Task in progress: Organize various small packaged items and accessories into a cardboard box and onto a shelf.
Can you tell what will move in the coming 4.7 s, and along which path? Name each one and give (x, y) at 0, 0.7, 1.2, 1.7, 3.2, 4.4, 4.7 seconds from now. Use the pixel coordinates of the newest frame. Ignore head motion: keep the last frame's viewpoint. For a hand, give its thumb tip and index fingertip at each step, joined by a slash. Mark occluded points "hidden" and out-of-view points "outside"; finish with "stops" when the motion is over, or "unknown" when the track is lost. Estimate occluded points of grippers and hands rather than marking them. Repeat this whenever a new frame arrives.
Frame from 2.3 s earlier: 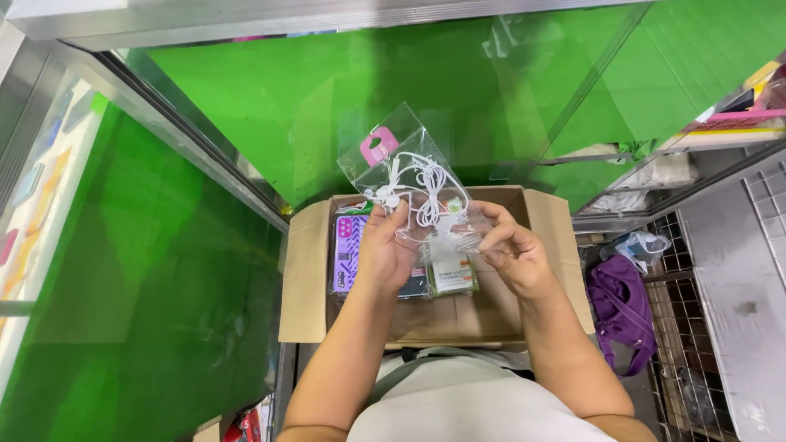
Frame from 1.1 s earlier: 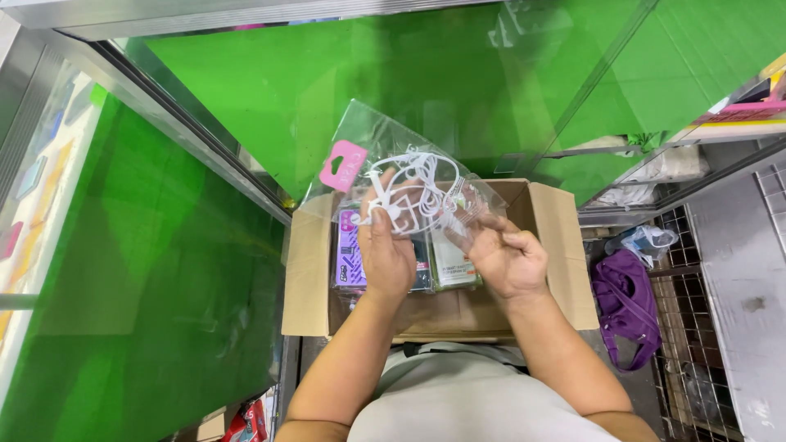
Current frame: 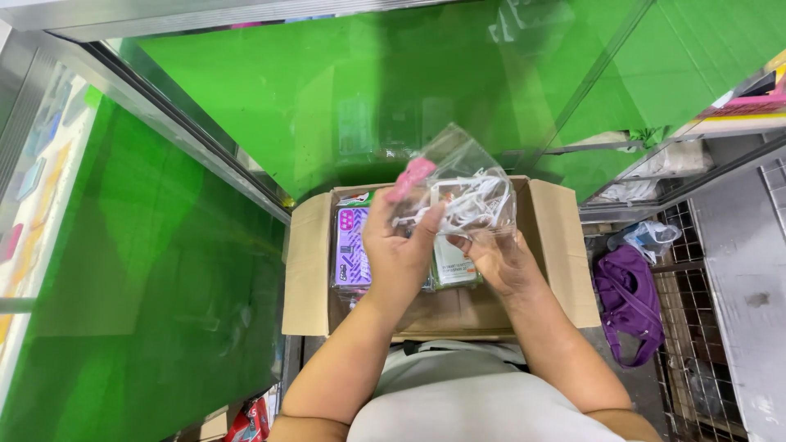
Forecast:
clear plastic bag with pink hang tag: (452, 187) (438, 193) (429, 193) (371, 199) (380, 229) (389, 216) (387, 215)
white wired earphones: (467, 203) (457, 206) (451, 205) (522, 179) (454, 198) (538, 210) (545, 232)
left hand: (430, 205)/(419, 183) (457, 223)/(446, 206) (401, 197)/(420, 192) (339, 203)/(347, 197) (460, 193)/(469, 172) (416, 247)/(408, 228) (417, 240)/(400, 226)
right hand: (508, 232)/(477, 196) (486, 235)/(479, 223) (482, 230)/(479, 217) (541, 197)/(540, 196) (467, 215)/(456, 191) (554, 215)/(547, 193) (577, 235)/(556, 217)

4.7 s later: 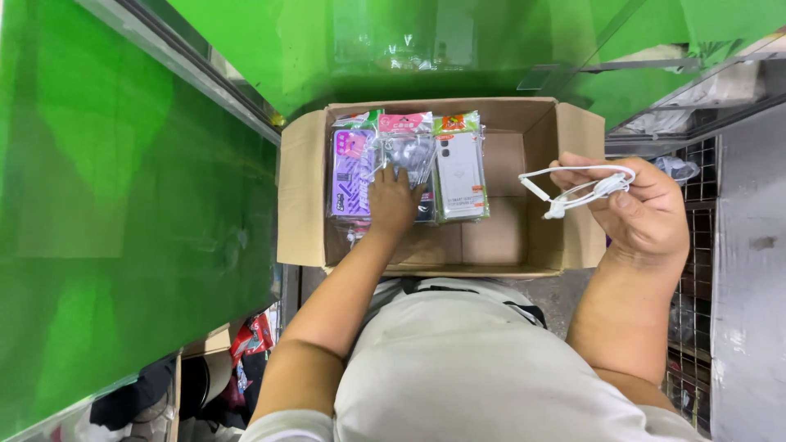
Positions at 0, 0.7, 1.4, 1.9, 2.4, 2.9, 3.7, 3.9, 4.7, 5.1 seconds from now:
clear plastic bag with pink hang tag: (391, 157) (390, 153) (384, 149) (385, 157) (384, 155) (379, 170) (371, 213) (373, 210) (378, 217) (383, 216)
white wired earphones: (580, 190) (606, 209) (441, 197) (456, 208) (471, 210) (449, 221) (447, 193) (450, 200) (454, 202) (457, 206)
left hand: (422, 187)/(404, 170) (411, 189)/(403, 178) (413, 202)/(413, 189) (420, 196)/(414, 191) (426, 200)/(416, 185) (420, 195)/(421, 193) (438, 204)/(443, 192) (440, 201)/(442, 191) stops
right hand: (618, 196)/(596, 173) (644, 209)/(623, 183) (454, 171)/(434, 170) (463, 186)/(452, 187) (483, 191)/(469, 186) (457, 204)/(442, 204) (457, 184)/(446, 180) (458, 188)/(446, 180) (451, 188)/(456, 183) (460, 200)/(453, 182)

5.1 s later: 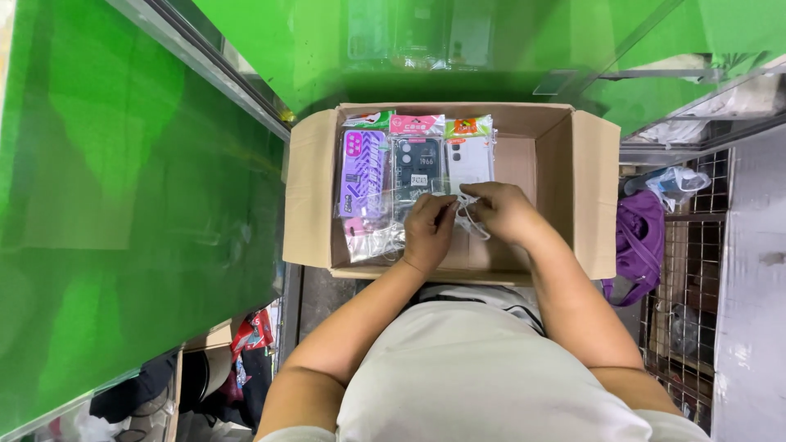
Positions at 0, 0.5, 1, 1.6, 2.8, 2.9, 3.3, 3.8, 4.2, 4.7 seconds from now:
clear plastic bag with pink hang tag: (393, 219) (402, 220) (404, 220) (401, 221) (401, 234) (400, 236) (401, 232) (398, 236) (402, 239) (416, 221)
white wired earphones: (468, 212) (471, 208) (471, 206) (465, 187) (473, 188) (471, 188) (462, 195) (463, 202) hidden hidden
left hand: (456, 206)/(455, 199) (464, 210)/(463, 203) (462, 211)/(462, 203) (455, 216)/(455, 195) (465, 217)/(458, 204) (464, 215)/(458, 201) (455, 211)/(451, 193) (453, 209)/(452, 193) (461, 214)/(462, 198) (458, 227)/(475, 191)
right hand: (471, 206)/(465, 189) (474, 197)/(479, 182) (484, 194)/(485, 179) (484, 194)/(485, 167) (486, 179)/(499, 158) (483, 180)/(497, 159) (471, 196)/(467, 167) (476, 199)/(475, 192) (471, 209)/(460, 192) (467, 219)/(462, 204)

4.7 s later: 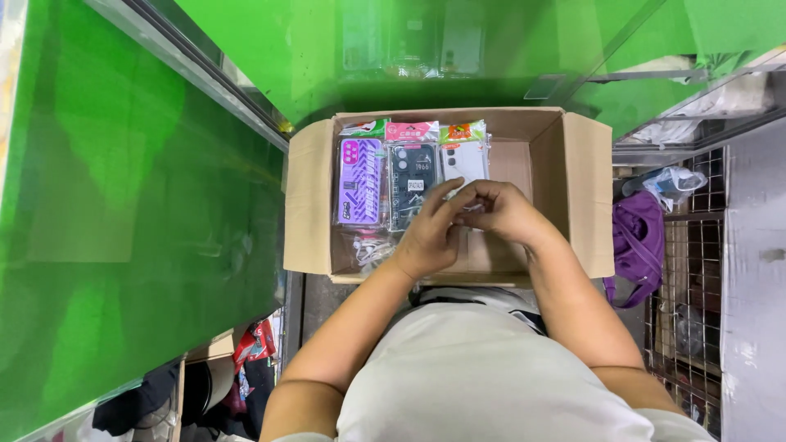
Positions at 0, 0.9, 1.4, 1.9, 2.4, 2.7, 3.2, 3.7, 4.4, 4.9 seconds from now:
clear plastic bag with pink hang tag: (411, 221) (453, 195) (459, 173) (469, 152) (473, 149) (462, 138) (469, 140) (470, 157) (522, 152) (493, 158)
white wired earphones: hidden (462, 188) (465, 170) (479, 159) (472, 164) (475, 148) (481, 146) (467, 159) (518, 182) (488, 177)
left hand: (453, 225)/(467, 189) (451, 182)/(461, 138) (456, 196)/(461, 115) (465, 189)/(450, 92) (472, 186)/(455, 90) (450, 165)/(411, 80) (457, 168)/(421, 81) (476, 178)/(470, 100) (443, 159)/(427, 85) (427, 144)/(417, 86)
right hand: (463, 218)/(457, 203) (481, 196)/(466, 173) (499, 199)/(462, 177) (505, 155)/(538, 134) (513, 160)/(513, 147) (543, 161)/(574, 111) (537, 151)/(546, 137) (501, 159)/(507, 145) (533, 149)/(537, 139) (541, 141)/(537, 134)

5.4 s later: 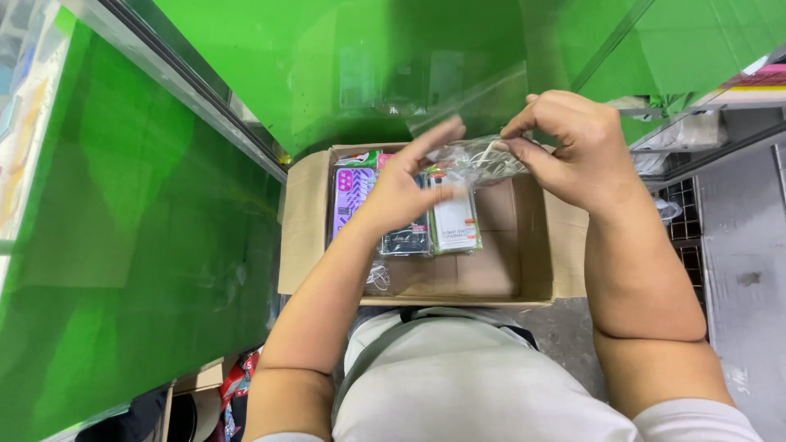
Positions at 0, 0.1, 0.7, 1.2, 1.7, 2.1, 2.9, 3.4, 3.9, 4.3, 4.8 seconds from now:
clear plastic bag with pink hang tag: (476, 145) (474, 154) (477, 151) (476, 172) (481, 170) (475, 189) (461, 186) (463, 169) (460, 192) (422, 208) (355, 265)
white wired earphones: (481, 162) (474, 175) (476, 177) (461, 190) (474, 189) (475, 189) (462, 189) (466, 172) (465, 202) (421, 208) (353, 265)
left hand: (460, 195)/(449, 121) (451, 167)/(453, 138) (454, 160)/(453, 145) (460, 163)/(467, 150) (447, 156)/(456, 146) (434, 158)/(449, 140) (440, 178)/(442, 159) (446, 186)/(426, 122) (444, 213)/(453, 214) (408, 230)/(387, 187) (320, 267)/(308, 245)
right hand: (508, 145)/(513, 134) (500, 149)/(508, 138) (500, 158)/(505, 146) (495, 200)/(492, 188) (510, 140)/(549, 71) (504, 150)/(506, 108) (493, 175)/(497, 139) (485, 167)/(484, 144) (492, 188)/(468, 175) (447, 216)/(439, 200) (386, 272)/(381, 265)

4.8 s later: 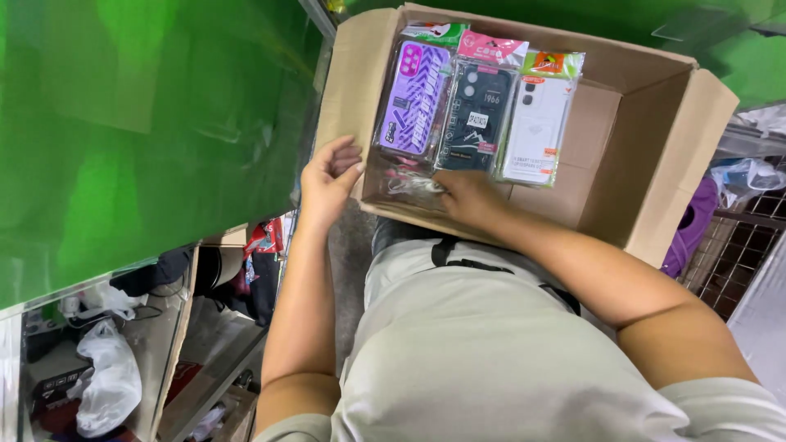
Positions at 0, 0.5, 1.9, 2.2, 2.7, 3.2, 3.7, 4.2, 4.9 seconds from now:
clear plastic bag with pink hang tag: (411, 182) (411, 177) (502, 252) stops
white wired earphones: (414, 185) (410, 181) (599, 296) stops
clear bag of black earphones: hidden hidden hidden hidden outside (574, 84) (561, 56) (573, 66) (585, 60)
left hand: (368, 171)/(360, 141) (386, 163)/(394, 158) outside outside (753, 105)/(775, 75) (537, 46)/(568, 48) (496, 41)/(518, 42) (555, 70)/(576, 63) (581, 63)/(608, 60)
right hand: (439, 195)/(435, 185) (420, 204)/(425, 191) unknown

